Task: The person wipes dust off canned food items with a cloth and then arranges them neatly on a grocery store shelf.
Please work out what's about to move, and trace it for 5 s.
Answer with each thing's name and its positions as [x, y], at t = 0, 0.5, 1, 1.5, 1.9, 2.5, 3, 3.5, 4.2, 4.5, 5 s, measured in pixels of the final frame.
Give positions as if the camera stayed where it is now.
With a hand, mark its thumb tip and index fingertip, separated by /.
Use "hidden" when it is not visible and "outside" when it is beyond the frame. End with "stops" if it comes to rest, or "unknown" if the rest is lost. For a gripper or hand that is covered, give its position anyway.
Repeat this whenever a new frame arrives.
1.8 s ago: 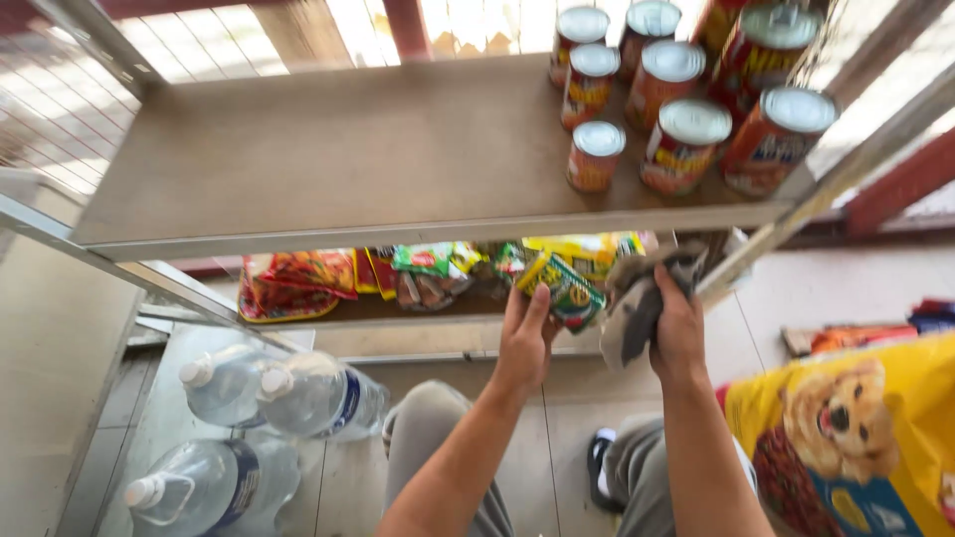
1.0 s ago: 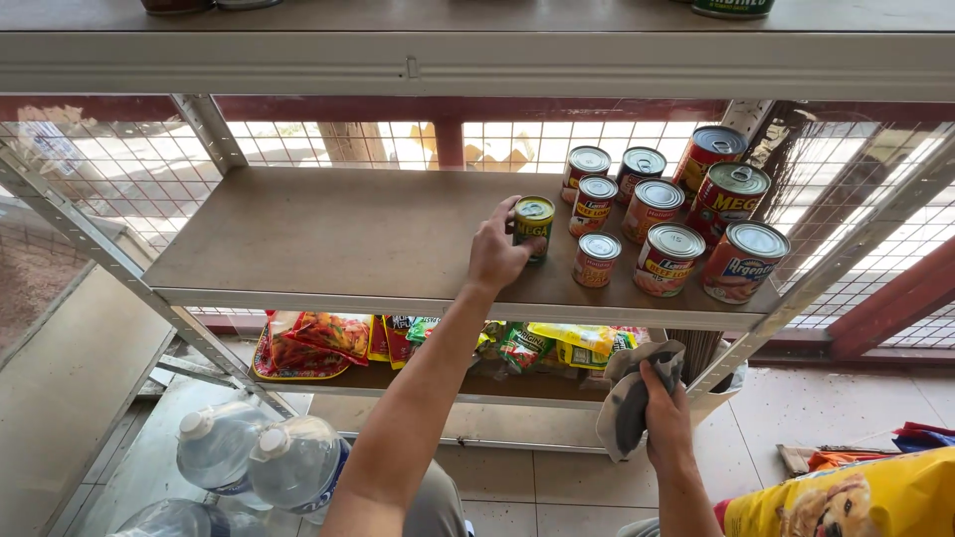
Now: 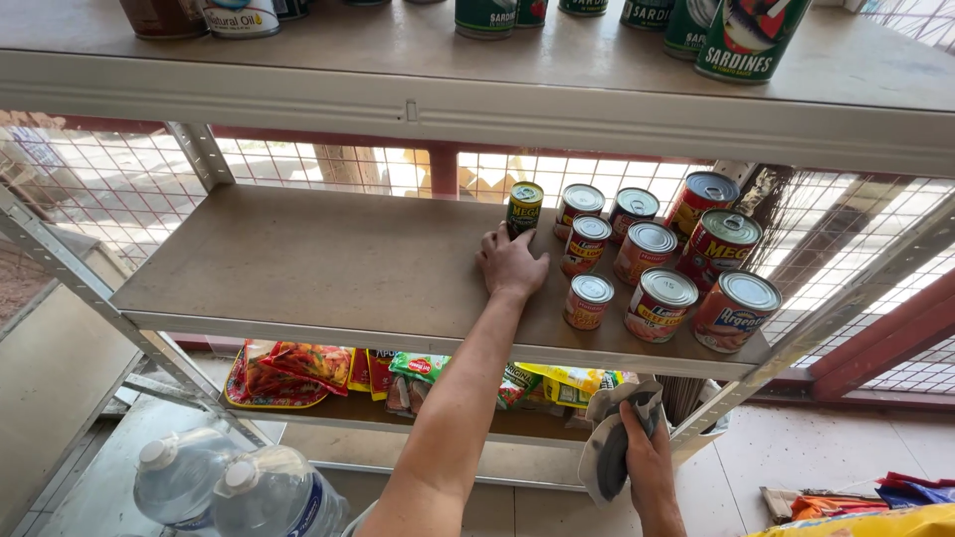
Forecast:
green Lucky sardine can: [751, 39] [751, 39] [751, 39] outside [863, 258] [593, 458] [577, 449] [571, 444] [572, 425] [579, 453] [574, 436]
gray cleaning cloth: [615, 439] [629, 465] [617, 456] [630, 443] [634, 453] [633, 444] [610, 441] [604, 431] [596, 430] [609, 431] [598, 434]
left hand: [545, 256]/[528, 232] [546, 284]/[525, 268] [763, 296]/[731, 289] [797, 45]/outside [863, 303]/[811, 173] [584, 413]/[586, 417] [571, 399]/[594, 403] [559, 388]/[586, 399] [561, 384]/[589, 394] [571, 394]/[586, 395] [566, 384]/[593, 393]
right hand: [627, 408]/[622, 402] [631, 451]/[631, 445] [621, 439]/[627, 425] [632, 428]/[632, 423] [642, 424]/[637, 414] [631, 427]/[648, 406] [568, 441]/[602, 422] [575, 415]/[603, 419] [546, 464]/[586, 415] [577, 425]/[599, 421] [560, 480]/[591, 409]

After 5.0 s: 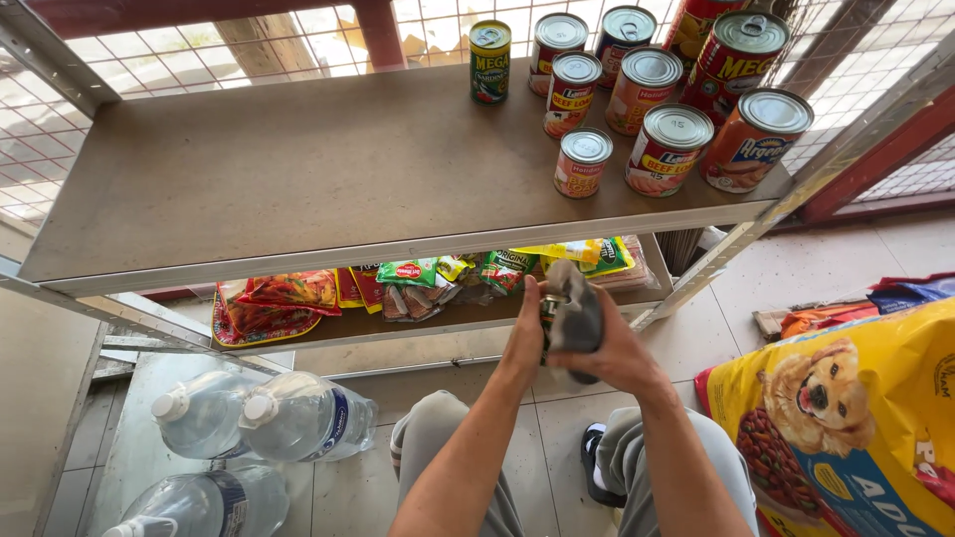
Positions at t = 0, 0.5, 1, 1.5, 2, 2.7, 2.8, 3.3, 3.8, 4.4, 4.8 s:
gray cleaning cloth: [573, 316] [566, 318] [572, 309] [581, 305] [568, 305] [591, 292] stops
left hand: [532, 273]/[564, 275] [519, 276]/[556, 277] [525, 271]/[550, 273] [521, 275]/[542, 296] [518, 267]/[536, 280] [540, 272]/[546, 295] [539, 273]/[548, 295] [539, 271]/[557, 296] [553, 284]/[570, 302] [543, 276]/[553, 291] [569, 286]/[562, 290]
right hand: [539, 369]/[563, 292] [536, 375]/[560, 288] [531, 340]/[562, 286] [542, 319]/[578, 294] [550, 355]/[584, 267] [554, 307]/[580, 290] [561, 298]/[583, 290] [552, 320]/[579, 293] [549, 300]/[583, 293] [543, 338]/[579, 284] [551, 316]/[585, 294]

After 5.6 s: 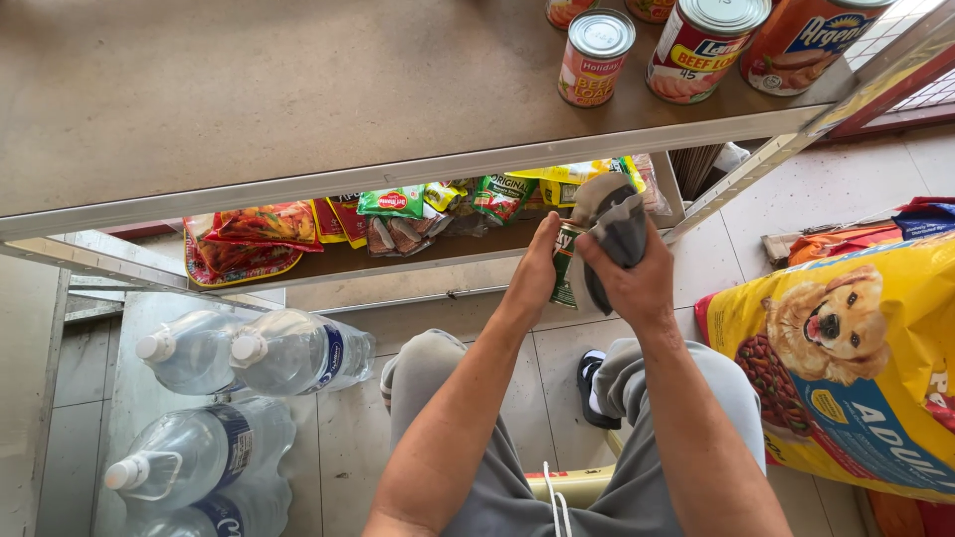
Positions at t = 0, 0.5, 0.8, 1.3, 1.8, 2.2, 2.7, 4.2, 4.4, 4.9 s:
gray cleaning cloth: [610, 236] [615, 233] [590, 246] [594, 246] [593, 255] [588, 257] [586, 258] [615, 236] [606, 241] [600, 247]
left hand: [547, 219]/[571, 220] [572, 222]/[581, 222] [563, 215]/[579, 225] [568, 219]/[573, 223] [560, 213]/[572, 235] [575, 226]/[579, 239] [549, 205]/[575, 232] [543, 214]/[576, 221] [545, 213]/[587, 220] [545, 215]/[579, 219]
right hand: [568, 233]/[604, 235] [586, 224]/[604, 229] [534, 302]/[592, 207] [543, 294]/[590, 213] [539, 289]/[581, 227] [543, 318]/[589, 219] [537, 311]/[580, 217] [573, 234]/[601, 244] [547, 284]/[596, 225] [542, 290]/[584, 226]

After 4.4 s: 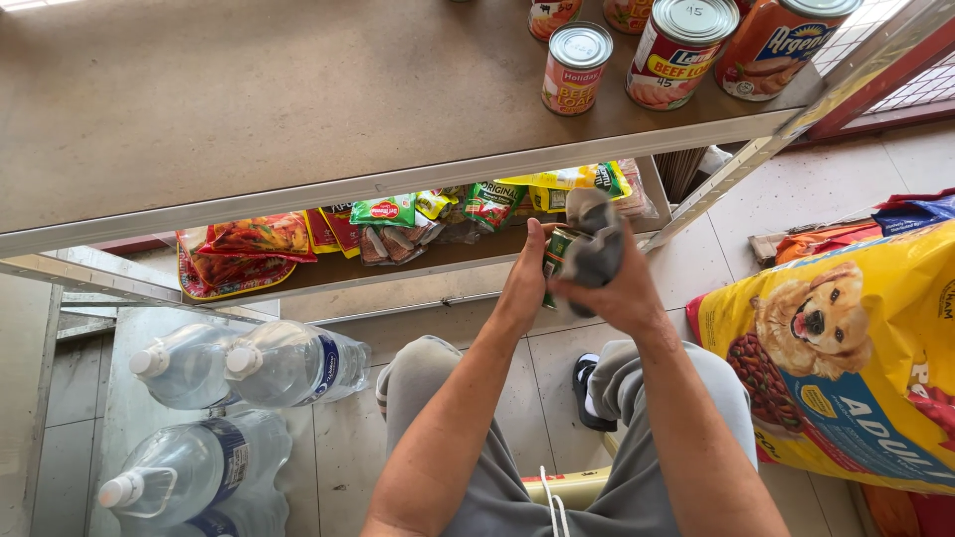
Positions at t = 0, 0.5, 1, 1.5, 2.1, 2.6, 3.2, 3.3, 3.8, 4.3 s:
green Lucky sardine can: [557, 264] [559, 258] [561, 273] [563, 274] [555, 271] [575, 256] [560, 250] stops
gray cleaning cloth: [591, 245] [586, 250] [603, 246] [605, 250] [596, 247] [619, 240] [577, 275] [572, 290] [583, 288] [582, 281]
left hand: [531, 219]/[573, 225] [532, 221]/[566, 224] [524, 224]/[576, 225] [540, 230]/[579, 230] [517, 222]/[571, 226] [624, 302]/[579, 233] [581, 283]/[580, 225] [576, 277]/[564, 225] [580, 277]/[570, 229] [569, 268]/[569, 231]
right hand: [535, 288]/[582, 230] [530, 293]/[570, 230] [555, 261]/[590, 234] [569, 237]/[596, 248] [551, 246]/[585, 238] [593, 230]/[603, 240] [548, 319]/[568, 247] [551, 328]/[554, 271] [575, 293]/[567, 274] [576, 284]/[567, 268]

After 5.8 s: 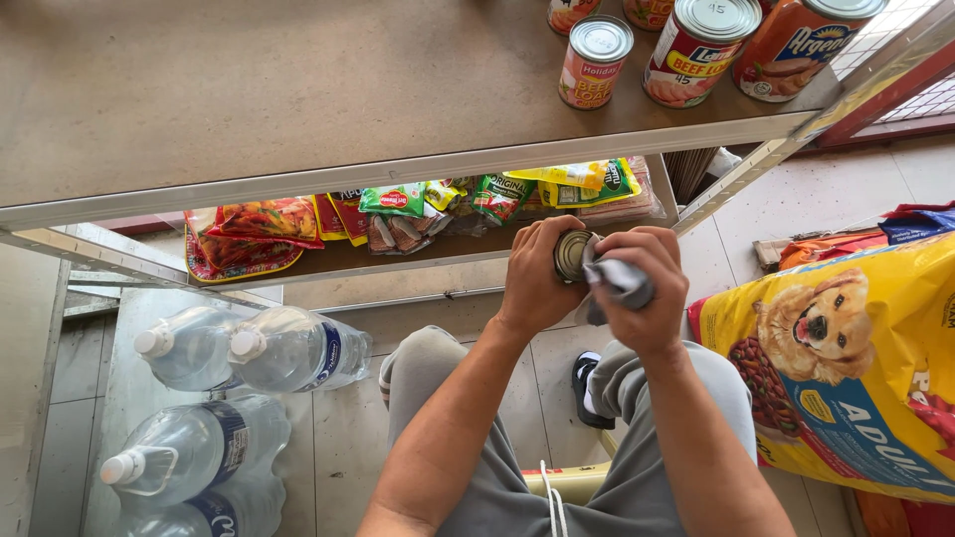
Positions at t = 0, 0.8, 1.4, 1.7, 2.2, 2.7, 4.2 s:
gray cleaning cloth: [615, 282] [594, 280] [605, 273] [602, 282] [589, 286] [588, 265] [591, 283]
left hand: [586, 275]/[582, 229] [578, 272]/[579, 228] [581, 272]/[585, 227] [583, 274]/[584, 224] [579, 269]/[575, 221] [586, 255]/[581, 224] [599, 285]/[596, 238]
right hand: [591, 275]/[597, 265] [567, 282]/[575, 268] [583, 269]/[593, 253] [577, 281]/[584, 268] [565, 293]/[565, 274] [571, 277]/[574, 235] [562, 302]/[564, 275]

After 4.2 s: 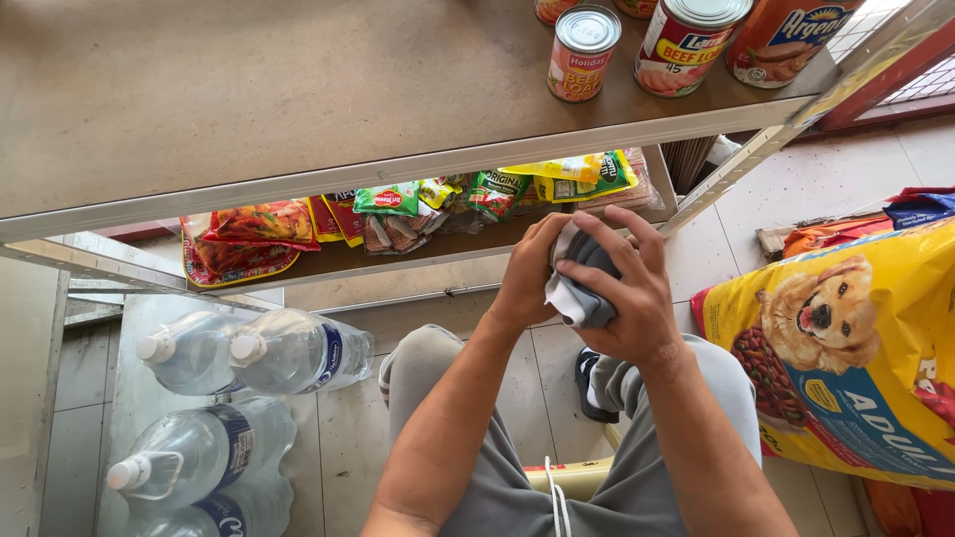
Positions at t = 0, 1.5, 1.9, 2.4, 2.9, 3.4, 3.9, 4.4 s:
green Lucky sardine can: hidden [560, 250] [559, 247] [549, 221] [587, 236] [567, 255] [560, 244] [556, 243]
gray cleaning cloth: [582, 276] [598, 257] [587, 259] [640, 249] [654, 257] [599, 262] [595, 257] [593, 254]
left hand: [592, 278]/[588, 230] [573, 270]/[576, 221] [566, 276]/[574, 219] [565, 233]/[528, 192] [606, 270]/[576, 212] [579, 276]/[576, 219] [581, 275]/[574, 221] [576, 268]/[572, 218]
right hand: [554, 296]/[555, 268] [576, 253]/[574, 233] [562, 258]/[567, 250] [688, 216]/[655, 230] [731, 226]/[688, 198] [617, 278]/[583, 224] [591, 275]/[573, 243] [585, 261]/[569, 238]

